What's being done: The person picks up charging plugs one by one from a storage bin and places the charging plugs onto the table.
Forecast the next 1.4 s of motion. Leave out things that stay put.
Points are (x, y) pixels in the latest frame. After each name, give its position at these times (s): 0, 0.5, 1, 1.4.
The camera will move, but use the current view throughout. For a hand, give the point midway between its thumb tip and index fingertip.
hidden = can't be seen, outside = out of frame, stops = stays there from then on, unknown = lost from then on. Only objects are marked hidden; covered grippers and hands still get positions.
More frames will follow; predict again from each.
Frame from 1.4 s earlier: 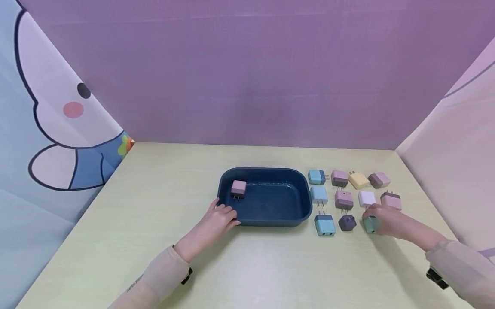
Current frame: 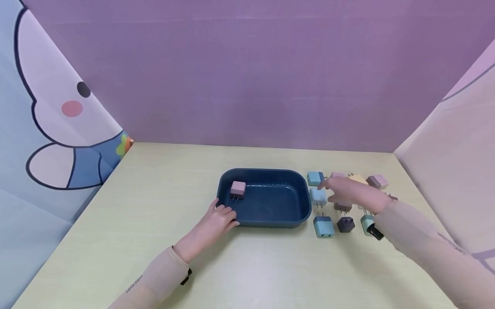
right hand: (322, 196) (304, 189) (289, 186) (276, 184)

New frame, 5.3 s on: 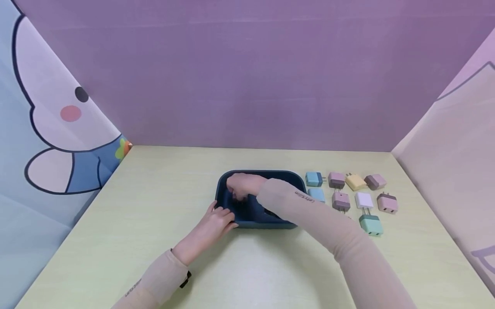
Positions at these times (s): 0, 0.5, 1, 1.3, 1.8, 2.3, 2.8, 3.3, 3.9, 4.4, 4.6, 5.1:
pink and purple charging plug: (235, 193) (242, 194) (249, 192) (253, 191) (264, 191) (278, 189) (295, 191) (316, 192) (340, 198) (358, 200) (365, 202) (380, 208)
right hand: (234, 198) (240, 197) (248, 194) (252, 196) (263, 195) (278, 192) (294, 192) (313, 191) (338, 197) (356, 200) (362, 203) (377, 208)

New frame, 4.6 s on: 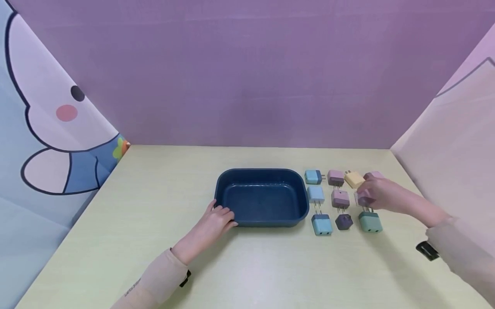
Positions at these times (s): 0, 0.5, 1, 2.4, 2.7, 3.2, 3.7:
pink and purple charging plug: (365, 200) (380, 205) (387, 209) (392, 223) (392, 224) stops
right hand: (362, 201) (376, 205) (382, 210) (390, 225) stops

